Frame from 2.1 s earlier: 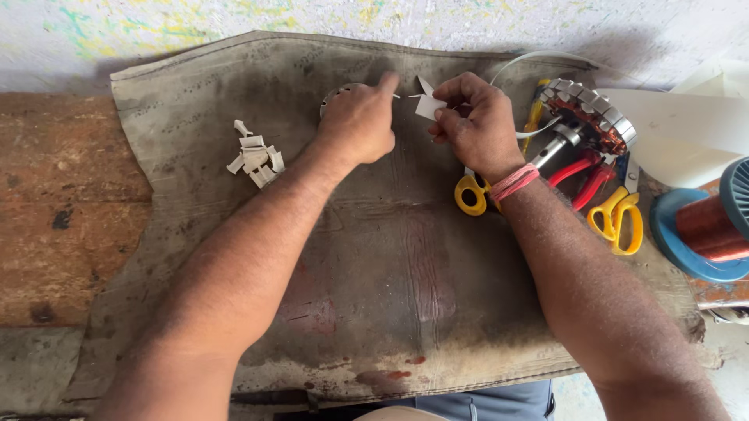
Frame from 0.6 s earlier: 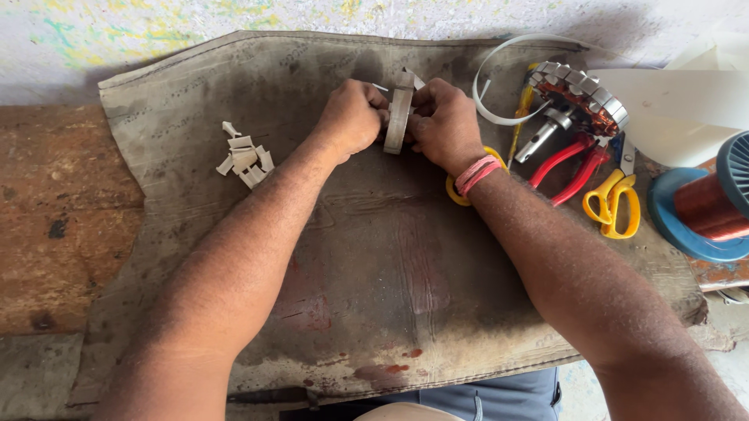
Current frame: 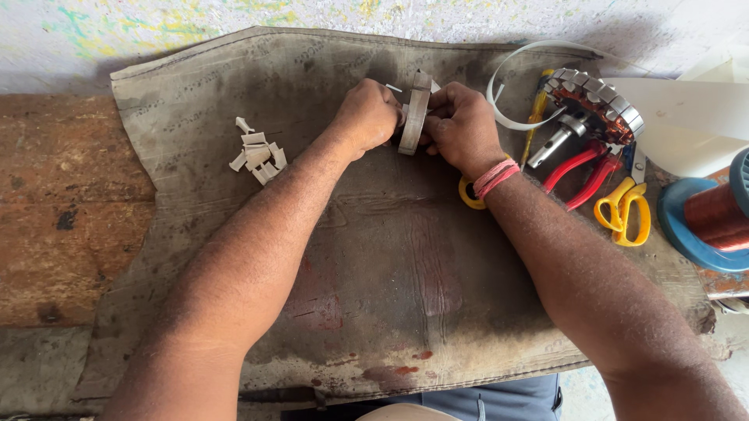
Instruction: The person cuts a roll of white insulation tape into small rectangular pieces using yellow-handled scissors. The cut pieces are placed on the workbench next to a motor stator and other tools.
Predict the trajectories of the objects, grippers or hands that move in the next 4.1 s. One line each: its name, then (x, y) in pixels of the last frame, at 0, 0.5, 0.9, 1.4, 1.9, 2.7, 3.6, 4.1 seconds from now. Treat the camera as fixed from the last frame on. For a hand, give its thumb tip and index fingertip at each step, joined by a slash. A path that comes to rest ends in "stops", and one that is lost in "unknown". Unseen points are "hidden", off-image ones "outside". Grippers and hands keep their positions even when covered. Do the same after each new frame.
slotted metal stator ring: (414, 120) (415, 121) (414, 120) (412, 121) (346, 85) (337, 104) stops
small white rectangular insulation piece: hidden hidden hidden hidden hidden (467, 74) (443, 117) (433, 121)
long white insulation strip: (506, 61) (506, 61) (506, 61) (506, 61) (534, 50) (451, 60) (440, 63) (421, 64)
left hand: (397, 113)/(397, 123) (399, 114)/(395, 124) (400, 115)/(398, 123) (427, 114)/(401, 60) (382, 105)/(376, 39) (442, 110)/(444, 108) (437, 113)/(438, 103) (414, 97)/(416, 66)
right hand: (425, 117)/(427, 110) (422, 117)/(426, 108) (422, 118)/(427, 110) (426, 120)/(427, 108) (500, 102)/(495, 104) (472, 82)/(479, 79) (444, 124)/(453, 118) (442, 127)/(448, 117)

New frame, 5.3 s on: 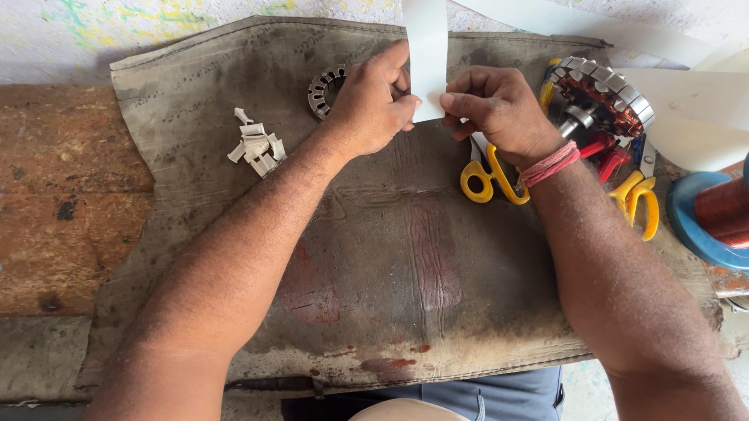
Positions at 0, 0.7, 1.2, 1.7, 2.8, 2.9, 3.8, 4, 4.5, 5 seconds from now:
long white insulation strip: (427, 56) (431, 58) (430, 58) (426, 53) (415, 48) stops
long yellow-handled scissors: (481, 149) (481, 149) (481, 149) (481, 149) (482, 161) (486, 170) (468, 185) stops
left hand: (417, 95)/(422, 56) (420, 98)/(424, 58) (419, 99)/(425, 55) (438, 110)/(437, 92) (419, 87)/(433, 11) (421, 84)/(433, 17) (427, 77)/(430, 28) (426, 80)/(427, 23) (427, 80)/(428, 28) (429, 79)/(429, 30)
right hand: (444, 98)/(443, 100) (441, 105)/(444, 109) (442, 105)/(444, 108) (442, 104)/(443, 105) (486, 180)/(491, 154) (501, 188)/(499, 149) (492, 248)/(466, 182) stops

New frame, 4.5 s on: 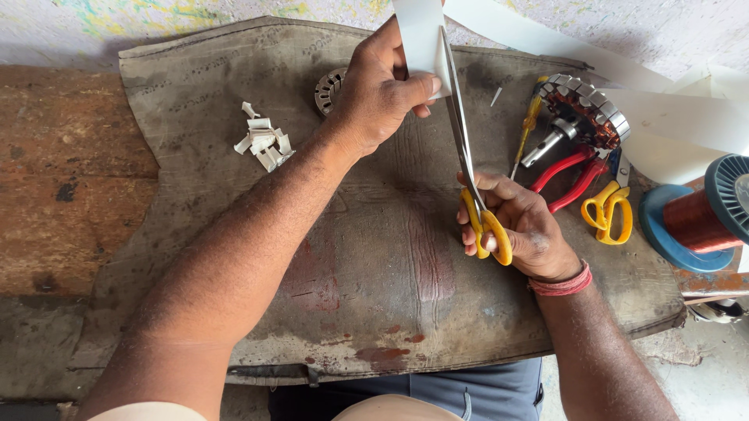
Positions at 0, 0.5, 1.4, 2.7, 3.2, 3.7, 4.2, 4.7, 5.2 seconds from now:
long white insulation strip: (421, 42) (422, 44) (426, 44) (477, 7) (443, 21) (443, 29) (439, 31) (439, 33) (439, 62)
long yellow-handled scissors: (468, 175) (468, 176) (471, 177) (493, 175) (476, 175) stops
left hand: (433, 80)/(435, 32) (434, 79)/(437, 34) (443, 86)/(445, 32) (477, 46)/outside (453, 43)/outside (455, 58)/outside (453, 60)/outside (454, 61)/outside (446, 50)/outside
right hand: (484, 242)/(464, 179) (486, 243)/(463, 179) (478, 240)/(467, 179) (493, 250)/(484, 171) (480, 244)/(471, 174) stops

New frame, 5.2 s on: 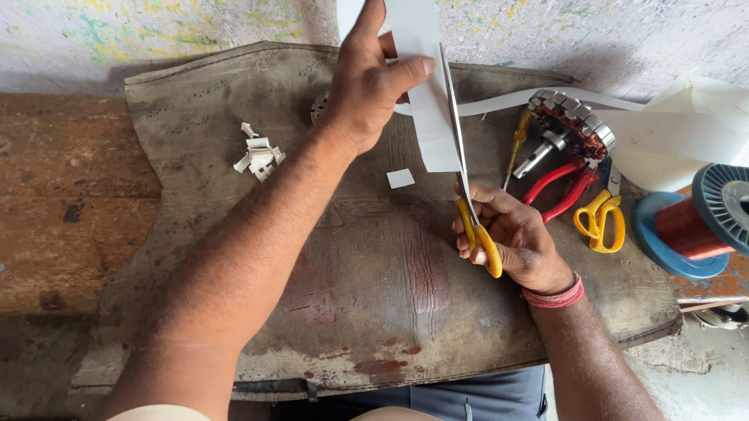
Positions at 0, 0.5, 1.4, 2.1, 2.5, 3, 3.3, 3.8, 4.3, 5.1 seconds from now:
long white insulation strip: (428, 84) (428, 89) (449, 85) (436, 79) (422, 86) (437, 73) (434, 71) (458, 87) (425, 94) (445, 79)
long yellow-handled scissors: (465, 189) (465, 190) (478, 189) (470, 185) (463, 187) (472, 188) (471, 185) (482, 183) (465, 186) (474, 185)
left hand: (434, 73)/outside (431, 69)/outside (458, 110)/(448, 28) (453, 97)/(441, 28) (427, 65)/(419, 12) (445, 88)/(439, 31) (445, 88)/(438, 28) (470, 129)/(469, 66) (430, 73)/(418, 7) (455, 114)/(453, 47)
right hand: (473, 255)/(461, 190) (472, 255)/(460, 191) (482, 245)/(468, 186) (473, 245)/(466, 190) (469, 252)/(462, 192) (479, 250)/(467, 189) (472, 250)/(467, 189) (482, 242)/(473, 183) (472, 254)/(462, 189) (477, 244)/(467, 184)

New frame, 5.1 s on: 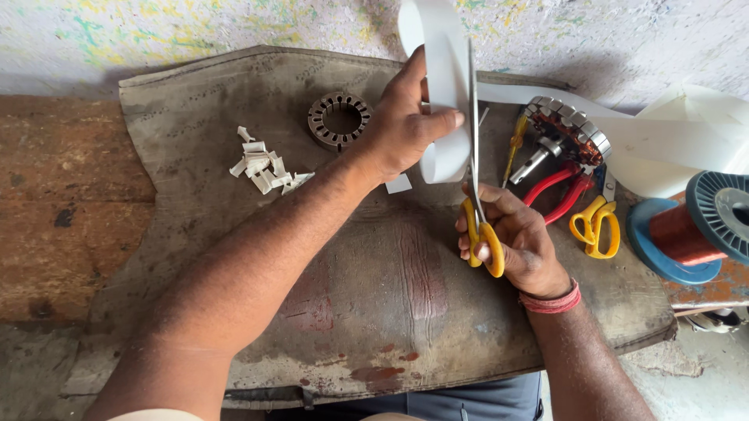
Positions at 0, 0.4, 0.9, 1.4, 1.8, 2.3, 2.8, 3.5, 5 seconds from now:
long white insulation strip: (447, 84) (431, 98) (432, 101) (432, 101) (456, 96) (455, 95) (422, 97) (450, 93) (429, 103)
left hand: (457, 119)/(455, 54) (437, 83)/(432, 23) (434, 78)/(415, 1) (435, 80)/outside (463, 123)/(454, 45) (461, 123)/(452, 46) (426, 74)/(419, 9) (457, 115)/(433, 26) (430, 78)/outside

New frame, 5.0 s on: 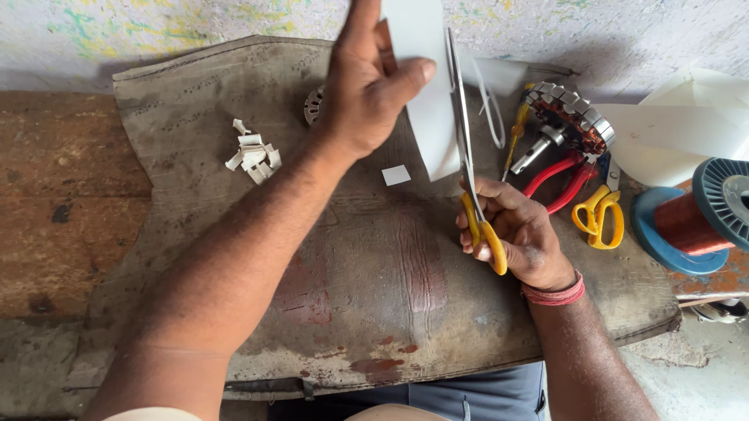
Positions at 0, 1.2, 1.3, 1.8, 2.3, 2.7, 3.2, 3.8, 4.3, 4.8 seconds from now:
long white insulation strip: (426, 91) (434, 70) (433, 70) (455, 83) (465, 87) (433, 92) (442, 75) (447, 83) (423, 94) (444, 78)
long yellow-handled scissors: (469, 181) (474, 184) (473, 184) (481, 182) (487, 181) (470, 176) (478, 181) (480, 180) (466, 181) (480, 180)
left hand: (427, 65)/outside (437, 85)/outside (439, 87)/outside (461, 116)/(431, 20) (469, 126)/(447, 37) (445, 75)/(437, 18) (456, 96)/(433, 10) (457, 105)/(439, 26) (422, 49)/outside (454, 94)/(447, 35)
right hand: (477, 253)/(465, 184) (478, 247)/(468, 186) (477, 247)/(467, 185) (481, 236)/(477, 180) (485, 235)/(479, 179) (471, 241)/(470, 183) (478, 247)/(473, 183) (477, 240)/(473, 184) (470, 246)/(466, 185) (481, 243)/(472, 184)

